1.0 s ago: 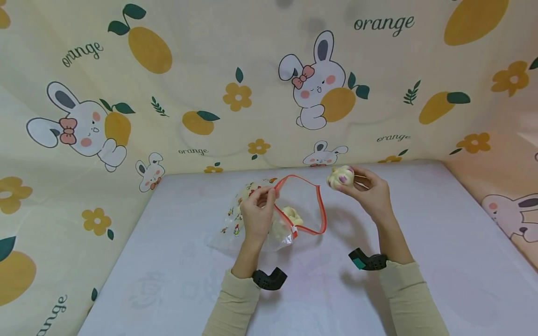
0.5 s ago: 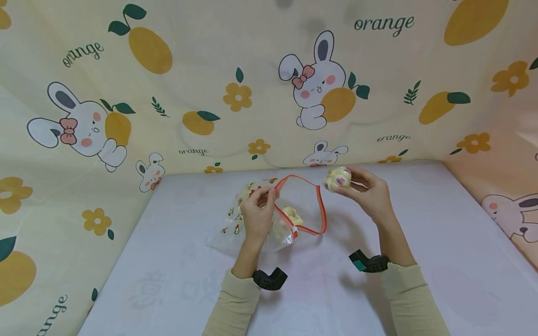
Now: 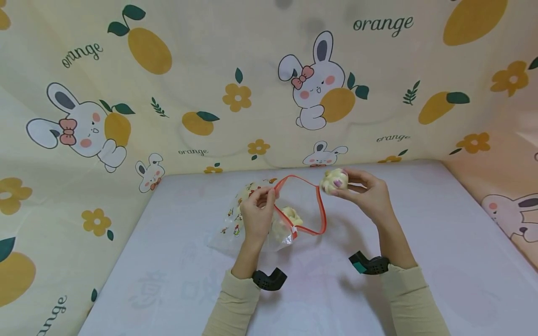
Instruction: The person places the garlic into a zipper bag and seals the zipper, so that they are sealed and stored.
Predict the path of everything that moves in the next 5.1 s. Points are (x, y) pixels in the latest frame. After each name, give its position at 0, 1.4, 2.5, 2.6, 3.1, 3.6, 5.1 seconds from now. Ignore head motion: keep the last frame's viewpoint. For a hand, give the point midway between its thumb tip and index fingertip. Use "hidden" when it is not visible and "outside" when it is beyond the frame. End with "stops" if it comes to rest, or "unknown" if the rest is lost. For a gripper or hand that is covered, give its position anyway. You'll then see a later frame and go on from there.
white garlic bulb with purple marks: (335, 181) (319, 191) (306, 197) (305, 197) (292, 196) (281, 200) hidden
left hand: (280, 190) (279, 189) (280, 190) (280, 190) (279, 189) (279, 189) (296, 186)
right hand: (343, 180) (328, 190) (315, 198) (313, 198) (305, 197) (304, 200) (324, 228)

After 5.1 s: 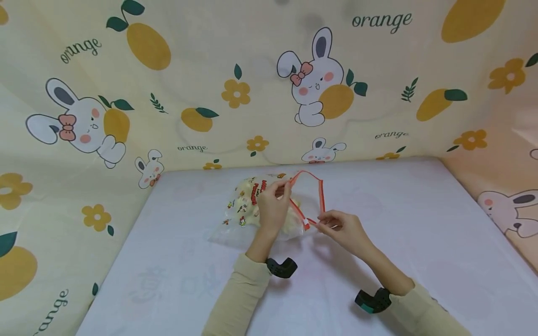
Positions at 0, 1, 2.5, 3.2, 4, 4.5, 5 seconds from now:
left hand: (294, 183) (308, 203) (309, 268) (317, 281) (320, 269) (322, 266) (328, 258)
right hand: (322, 224) (326, 243) (320, 261) (319, 263) (320, 264) (321, 265) (325, 257)

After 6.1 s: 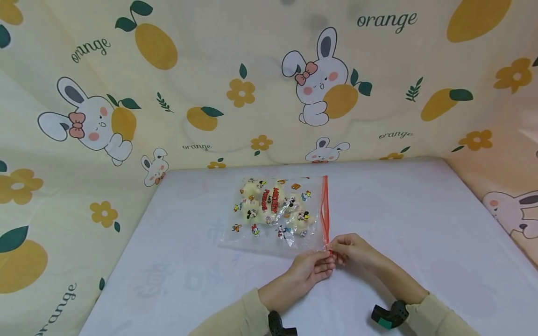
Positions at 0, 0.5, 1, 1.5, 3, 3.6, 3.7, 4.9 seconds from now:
right hand: (334, 251) (333, 250) (332, 246) (332, 245) (335, 241) (335, 237) (335, 237) (336, 231)

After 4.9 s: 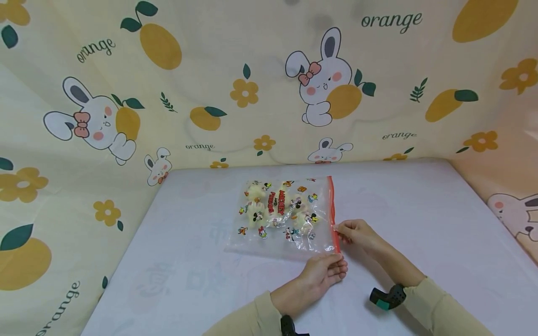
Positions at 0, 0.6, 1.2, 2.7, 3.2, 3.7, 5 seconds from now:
right hand: (339, 232) (339, 230) (338, 228) (337, 228) (337, 225) (336, 223) (338, 216)

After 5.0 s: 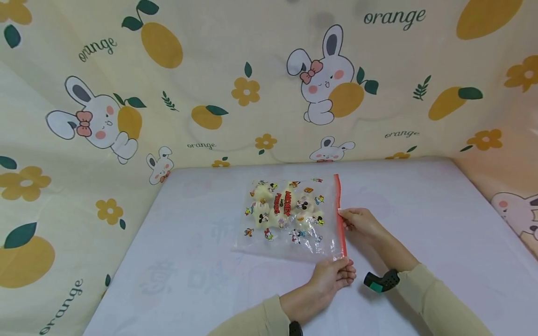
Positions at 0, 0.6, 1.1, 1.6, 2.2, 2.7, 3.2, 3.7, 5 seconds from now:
left hand: (357, 260) (358, 261) (360, 260) (360, 260) (365, 262) stops
right hand: (341, 215) (340, 213) (341, 210) (341, 208) (342, 206) (343, 205) (345, 203) (345, 201) (346, 198)

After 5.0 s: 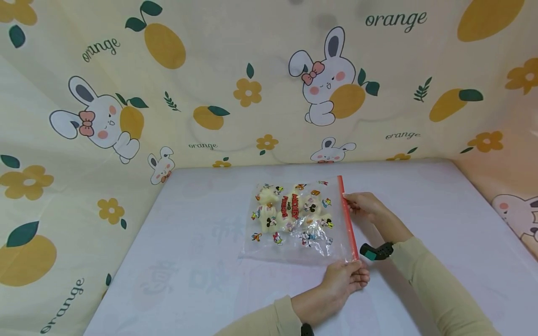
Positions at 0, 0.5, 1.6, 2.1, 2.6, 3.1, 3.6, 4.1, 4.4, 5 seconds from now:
right hand: (347, 198) (347, 196) (347, 193) (346, 192) (346, 191) (346, 190) (345, 188) (346, 187) stops

